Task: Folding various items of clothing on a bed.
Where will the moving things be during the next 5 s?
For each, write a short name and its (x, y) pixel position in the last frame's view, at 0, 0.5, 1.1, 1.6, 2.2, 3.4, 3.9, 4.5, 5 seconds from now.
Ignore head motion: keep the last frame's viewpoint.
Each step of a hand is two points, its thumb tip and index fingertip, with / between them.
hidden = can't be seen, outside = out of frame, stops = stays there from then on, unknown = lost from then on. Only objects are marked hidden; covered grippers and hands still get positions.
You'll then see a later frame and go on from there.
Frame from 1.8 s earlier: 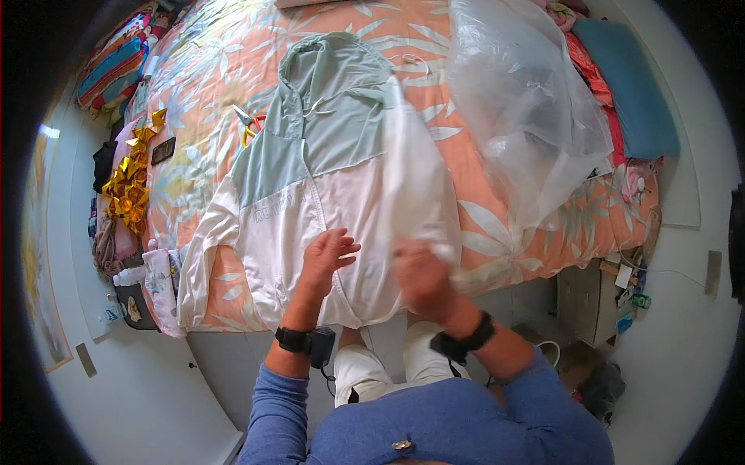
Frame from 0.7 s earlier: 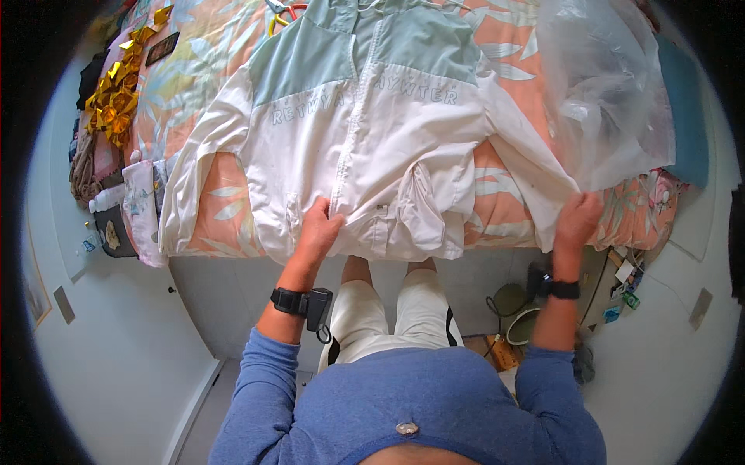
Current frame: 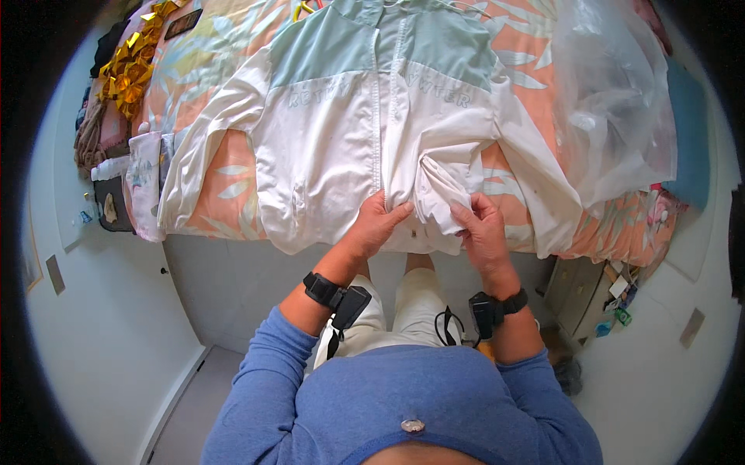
left hand: (412, 203)/(412, 189) (421, 217)/(424, 202) (457, 225)/(462, 213) (456, 210)/(451, 199) (400, 195)/(402, 202) (373, 197)/(366, 196) (335, 190)/(337, 178) (370, 212)/(371, 198) (376, 242)/(377, 228)
right hand: (454, 204)/(454, 206) (421, 194)/(419, 192) (442, 186)/(431, 181) (438, 181)/(428, 179) (451, 194)/(443, 194) (381, 219)/(392, 207) (387, 213)/(393, 205) (379, 232)/(389, 224) (405, 237)/(409, 234)

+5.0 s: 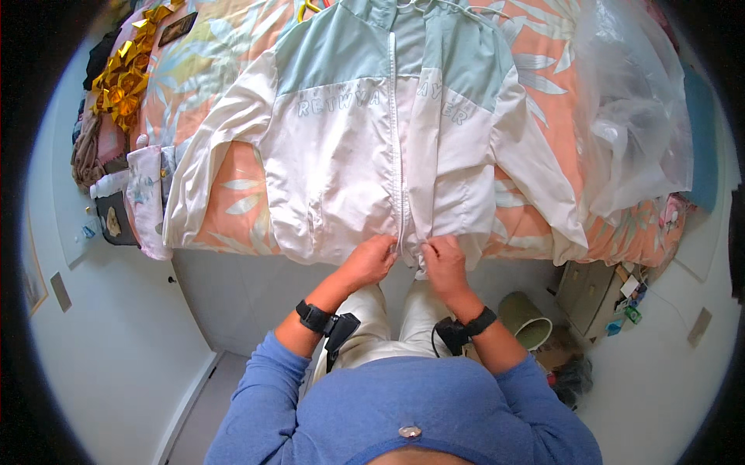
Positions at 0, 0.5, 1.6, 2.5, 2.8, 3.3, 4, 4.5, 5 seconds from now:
mint and white hooded jacket: (388, 130) (388, 133) (397, 133) (393, 130) (390, 127) (399, 117) (391, 119) (391, 127) (404, 133)
left hand: (395, 255)/(396, 240) (394, 208)/(393, 203) (422, 181)/(415, 180) (309, 194)/(288, 180) (325, 173)/(320, 166) (437, 65)/(436, 67) (386, 65)/(389, 50) (368, 125)/(371, 103) (384, 145)/(379, 117)
right hand: (425, 250)/(429, 247) (444, 257)/(444, 256) (508, 222)/(513, 223) (432, 234)/(435, 228) (424, 257)/(421, 235) (411, 257)/(413, 242) (398, 272)/(400, 249) (498, 246)/(505, 243) (604, 174)/(600, 174)

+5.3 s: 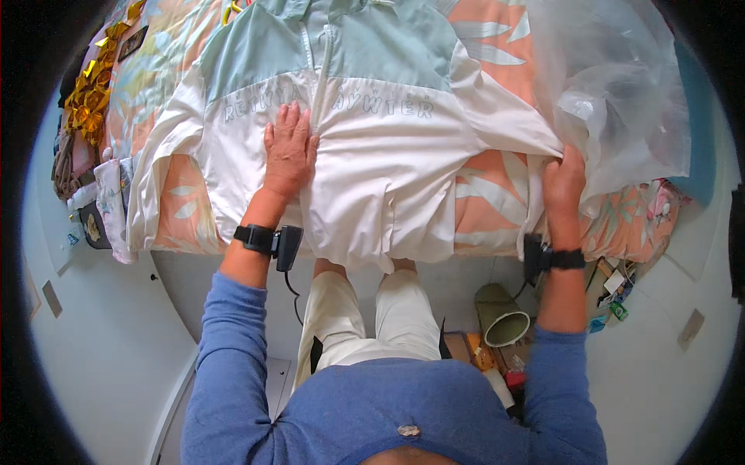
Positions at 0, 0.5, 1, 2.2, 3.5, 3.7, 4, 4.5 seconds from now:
mint and white hooded jacket: (328, 128) (326, 126) (327, 119) (328, 132) (321, 131) (329, 123) (325, 118) (315, 105)
left hand: (313, 138)/(307, 111) (314, 225)/(304, 220) (311, 234)/(317, 220) (348, 225)/(348, 200) unknown
right hand: (559, 153)/(563, 148) (426, 270)/(424, 261) (422, 269)/(423, 254) (389, 256)/(408, 228) (392, 254)/(422, 222) (406, 248)/(419, 219) (441, 233)/(463, 209) (335, 36)/(340, 40)

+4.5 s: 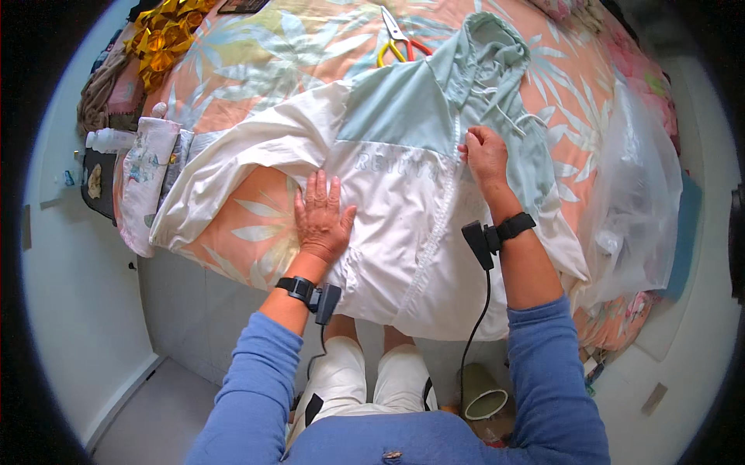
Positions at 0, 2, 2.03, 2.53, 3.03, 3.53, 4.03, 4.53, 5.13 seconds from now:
left hand: (353, 210)/(335, 180) (465, 150)/(453, 142) (466, 150)/(452, 142) (465, 166)/(469, 155) (448, 153)/(450, 149) (442, 171)/(448, 142) (459, 153)/(471, 135) (452, 142)/(463, 121) unknown
right hand: (467, 133)/(465, 136) (462, 149)/(475, 151) (463, 149)/(475, 151) (487, 133)/(487, 137) (456, 140)/(468, 140) (467, 131)/(466, 132) (454, 225)/(464, 197) (388, 351)/(392, 341) (376, 348)/(388, 325)

